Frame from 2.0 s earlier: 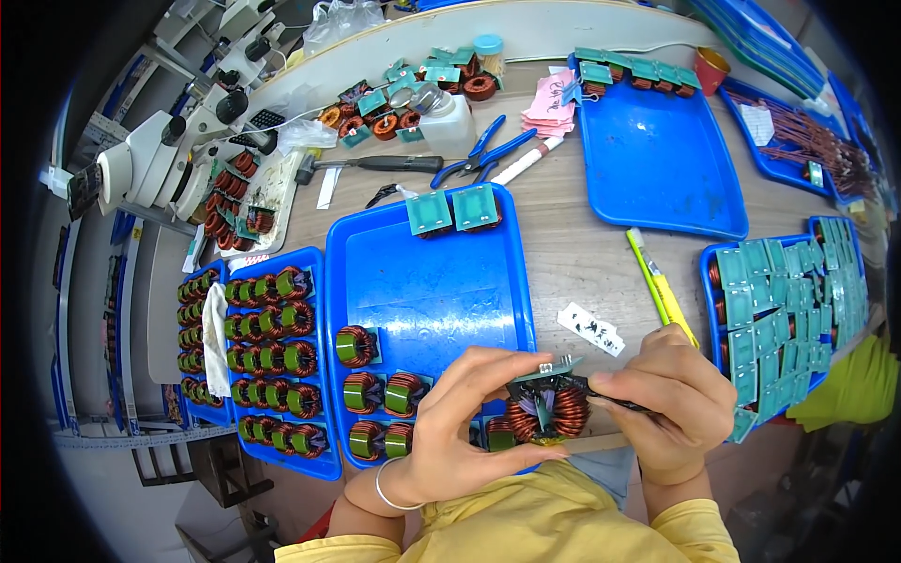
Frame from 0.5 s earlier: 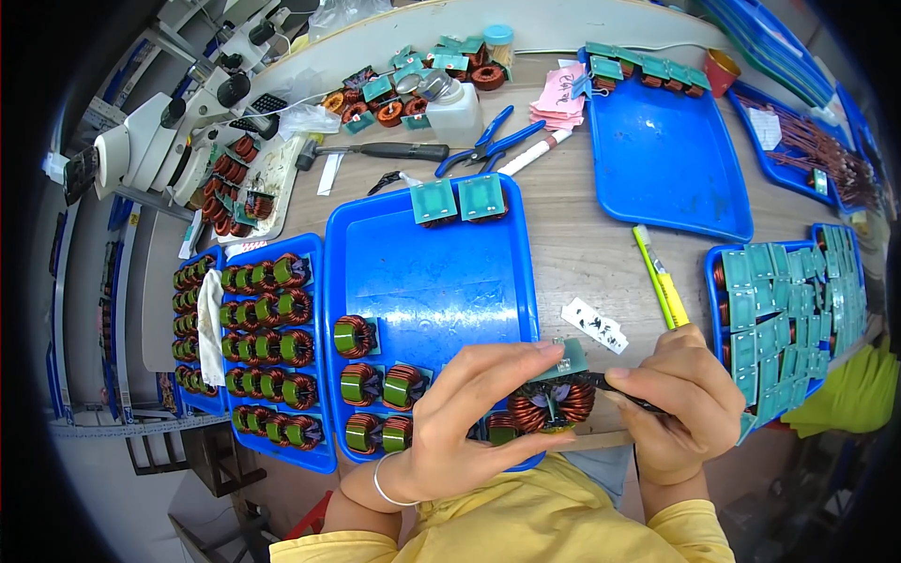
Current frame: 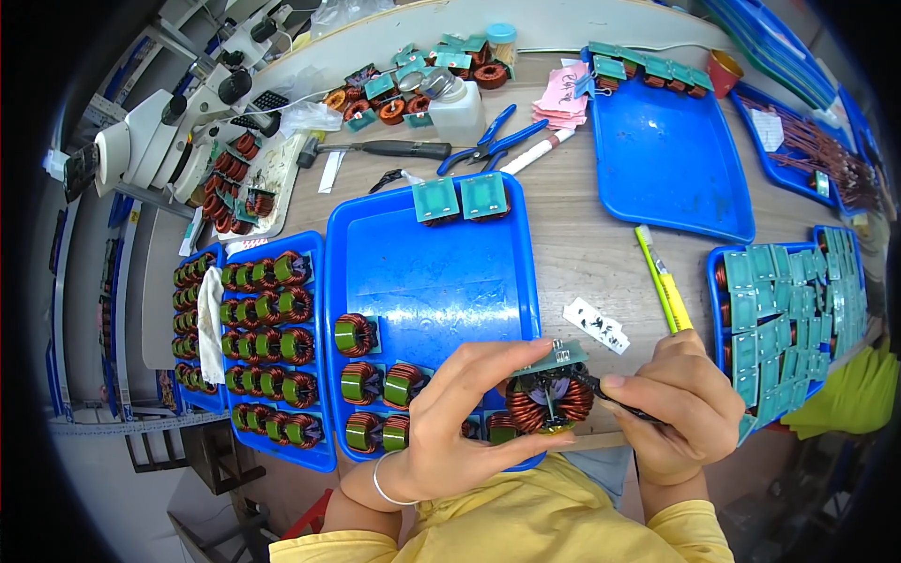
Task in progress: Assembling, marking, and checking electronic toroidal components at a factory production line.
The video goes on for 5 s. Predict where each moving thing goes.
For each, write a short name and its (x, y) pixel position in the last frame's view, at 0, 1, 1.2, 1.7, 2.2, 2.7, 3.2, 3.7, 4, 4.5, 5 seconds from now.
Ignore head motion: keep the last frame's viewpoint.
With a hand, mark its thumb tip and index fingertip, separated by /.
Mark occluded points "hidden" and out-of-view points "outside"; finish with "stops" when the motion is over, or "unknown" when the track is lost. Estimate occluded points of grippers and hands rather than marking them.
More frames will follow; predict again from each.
black tweezers: (624, 403) (625, 398) (626, 392) (625, 393) (620, 395) (622, 397) (650, 396) (632, 397) (627, 396) (623, 398) (688, 368)
left hand: (564, 431)/(541, 340) (562, 428)/(546, 342) (566, 433)/(545, 349) (563, 431)/(542, 346) (563, 426)/(542, 346) (563, 426)/(542, 346) (566, 443)/(541, 348) (558, 447)/(538, 355) (562, 445)/(538, 366) (565, 446)/(542, 367) (565, 453)/(533, 357)
right hand: (598, 399)/(607, 380) (602, 398)/(612, 373) (605, 394)/(616, 368) (603, 392)/(612, 370) (600, 394)/(606, 371) (599, 393)/(608, 367) (614, 404)/(638, 376) (597, 404)/(625, 380) (585, 398)/(610, 376) (580, 401)/(602, 379) (660, 377)/(676, 353)

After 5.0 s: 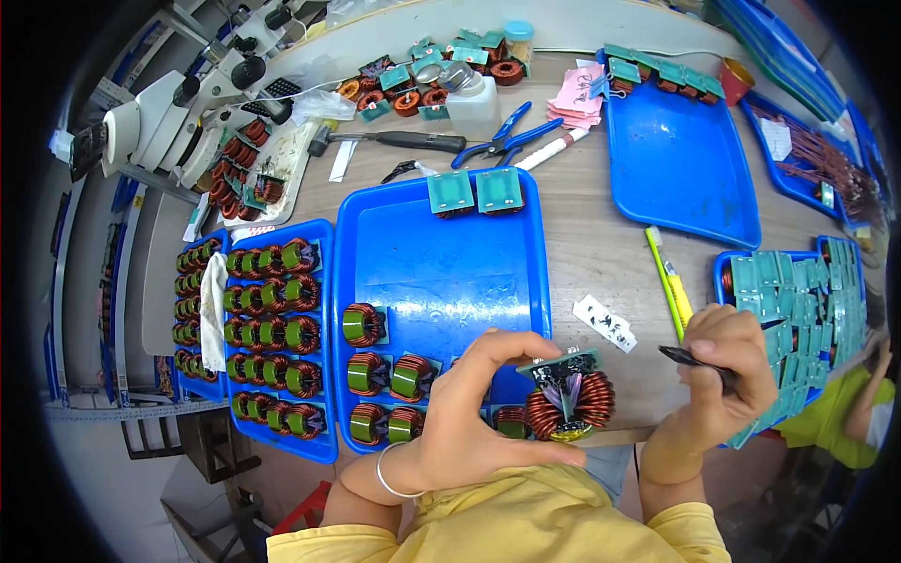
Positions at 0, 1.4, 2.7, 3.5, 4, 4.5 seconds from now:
copper toroidal coil on green board: (569, 398) (563, 405) (575, 403) (573, 400) (555, 367) (577, 368)
black tweezers: (700, 363) (658, 336) (654, 276) (672, 300) (643, 316) (620, 342)
left hand: (577, 447)/(549, 350) (572, 456)/(572, 344) (565, 454)/(552, 344) (567, 448)/(534, 344) (559, 415)/(520, 331) (571, 396)/(553, 347)
right hand: (673, 372)/(689, 349) (663, 336)/(667, 309) (649, 318)/(665, 254) (568, 456)/(687, 291) (647, 344)/(651, 317) (675, 326)/(684, 317)

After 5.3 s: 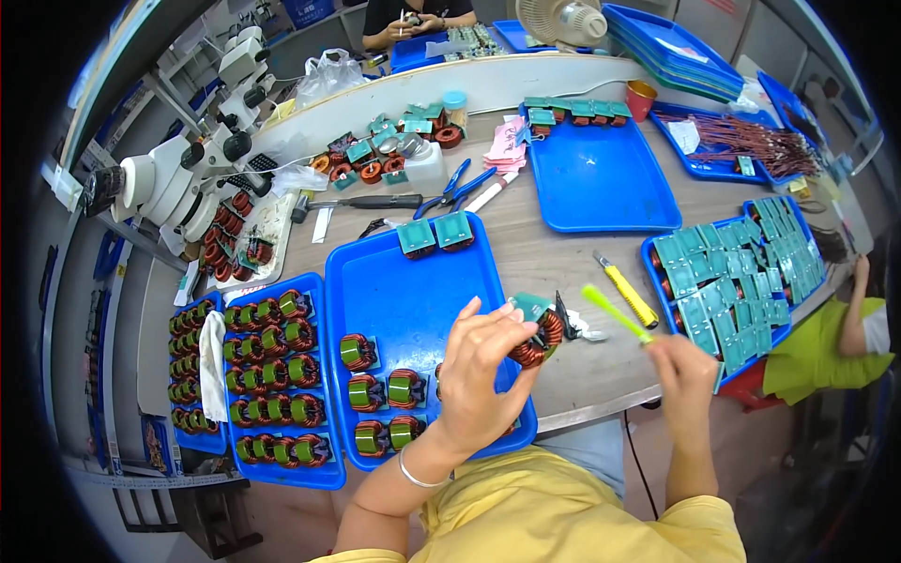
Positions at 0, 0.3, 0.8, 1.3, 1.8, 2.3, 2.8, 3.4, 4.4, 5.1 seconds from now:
copper toroidal coil on green board: (535, 331) (538, 335) (543, 340) (537, 338) (539, 344) (535, 338) (528, 333) (486, 331) (509, 304) (386, 306)
lime green toothbrush: (619, 315) (624, 354) (558, 412) (566, 393) (621, 313) (596, 376) (597, 261) (602, 267) stops
left hand: (536, 363)/(533, 330) (538, 365)/(528, 333) (540, 368)/(529, 352) (544, 369)/(507, 326) (541, 374)/(505, 318) (540, 373)/(500, 325) (540, 377)/(479, 296) (515, 358)/(454, 277) (330, 440)/(258, 374) (292, 452)/(258, 433)
right hand: (652, 348)/(654, 345) (650, 378)/(647, 379) (608, 412)/(600, 418) (630, 386)/(627, 386) (644, 363)/(645, 364) (652, 366)/(657, 367) (622, 289)/(624, 281) (489, 371)/(509, 303) (522, 341)/(524, 275) (404, 325)/(391, 278)

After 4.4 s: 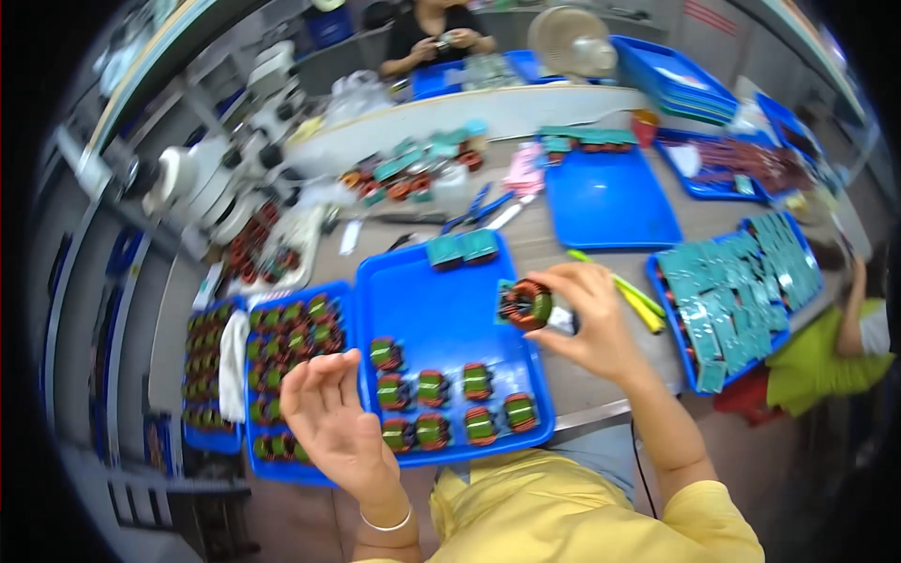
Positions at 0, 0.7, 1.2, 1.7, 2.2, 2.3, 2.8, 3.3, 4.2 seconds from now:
copper toroidal coil on green board: (524, 304) (408, 312) (420, 325) (416, 349) stops
copper toroidal coil on green board: (446, 252) (446, 252) (446, 252) (446, 252) (446, 252) (441, 252) (460, 255) (544, 315) (537, 323)
black tweezers: (569, 322) (569, 322) (569, 322) (569, 322) (569, 322) (571, 321) (580, 274) (561, 250) (555, 256)
left hand: (369, 416)/(297, 360) (314, 449)/(280, 430) (303, 456)/(278, 440) (326, 430)/(306, 411) (441, 275)/(438, 235) (442, 272)/(441, 235) (469, 267)/(442, 220) (556, 353)/(545, 290) (550, 367)/(535, 293)
right hand: (535, 339)/(536, 278) (425, 330)/(412, 286) (432, 344)/(419, 312) (436, 321)/(427, 286) (577, 335)/(590, 326) (577, 342)/(589, 332) (582, 274)/(584, 264) (574, 255)/(566, 235) (579, 266)/(571, 252)

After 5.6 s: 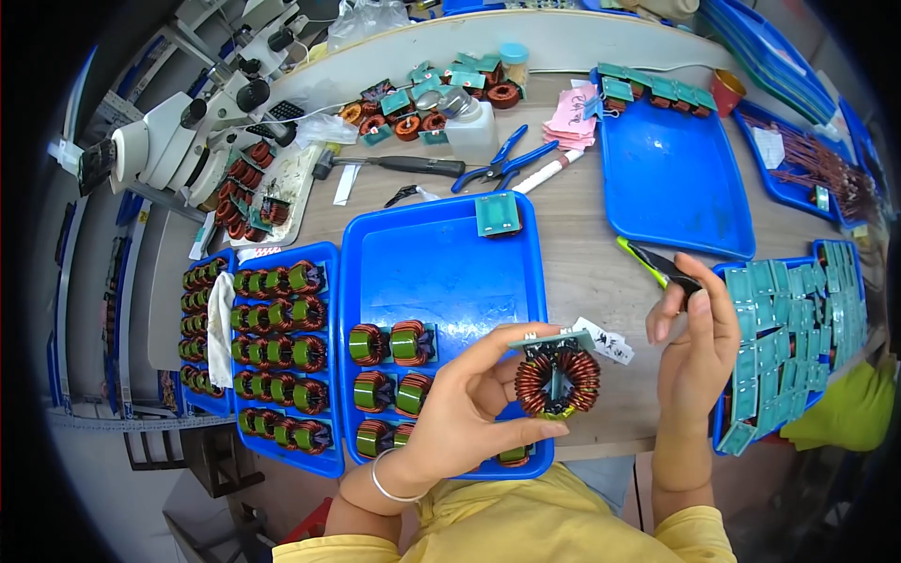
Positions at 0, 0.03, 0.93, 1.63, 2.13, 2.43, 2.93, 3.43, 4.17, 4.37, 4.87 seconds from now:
copper toroidal coil on green board: (558, 377) (558, 380) (582, 388) (583, 406) (584, 446) (572, 479) (572, 481) (568, 484) (550, 457) (547, 450) (547, 439)
black tweezers: (667, 269) (667, 269) (677, 328) (687, 289) (653, 245) (639, 237) (639, 235) (636, 241) (624, 253) (622, 258) (623, 273)
left hand: (559, 434)/(557, 328) (558, 438)/(559, 331) (559, 434)/(557, 346) (572, 454)/(576, 351) (570, 504)/(593, 384) (551, 537)/(593, 409) (554, 527)/(589, 429) (548, 540)/(590, 423) (567, 513)/(572, 406) (563, 499)/(567, 401) (565, 485)/(560, 385)
right hand: (685, 304)/(672, 252) (689, 299)/(674, 254) (572, 437)/(700, 330) (650, 417)/(697, 281) (653, 280)/(660, 235) (644, 268)/(647, 229) (650, 258)/(647, 227) (656, 260)/(646, 233) (652, 267)/(636, 243) (650, 271)/(634, 247) (636, 287)/(631, 263)

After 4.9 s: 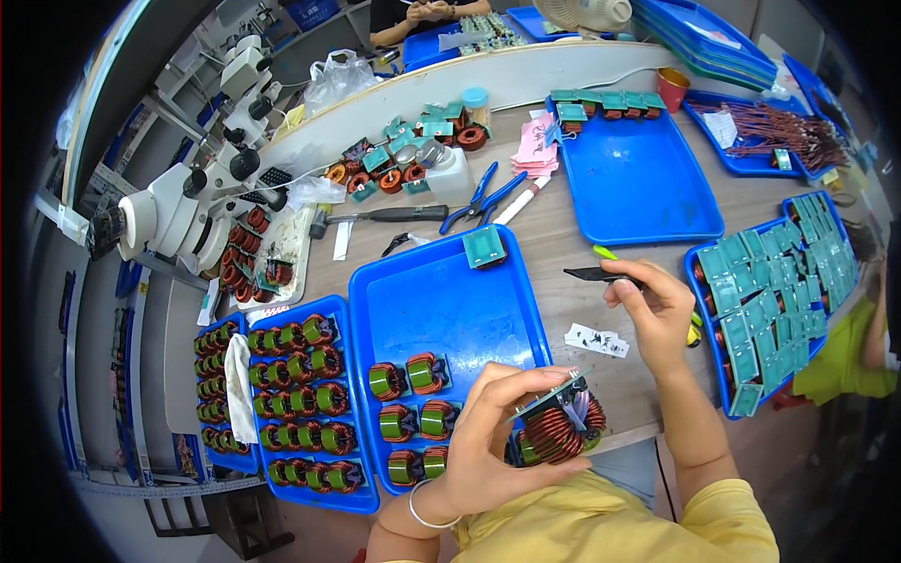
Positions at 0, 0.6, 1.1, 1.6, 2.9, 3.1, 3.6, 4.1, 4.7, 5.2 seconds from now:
black tweezers: (601, 274) (605, 291) (608, 305) (637, 359) (603, 398) (601, 397) (599, 395) stops
left hand: (586, 464)/(561, 371) (577, 454)/(558, 387) (577, 456)/(559, 384) (575, 442)/(556, 372) (576, 433)/(559, 362) (574, 434)/(561, 362) (574, 434)/(564, 364) (579, 438)/(563, 371) (582, 446)/(556, 368) (589, 455)/(554, 367)

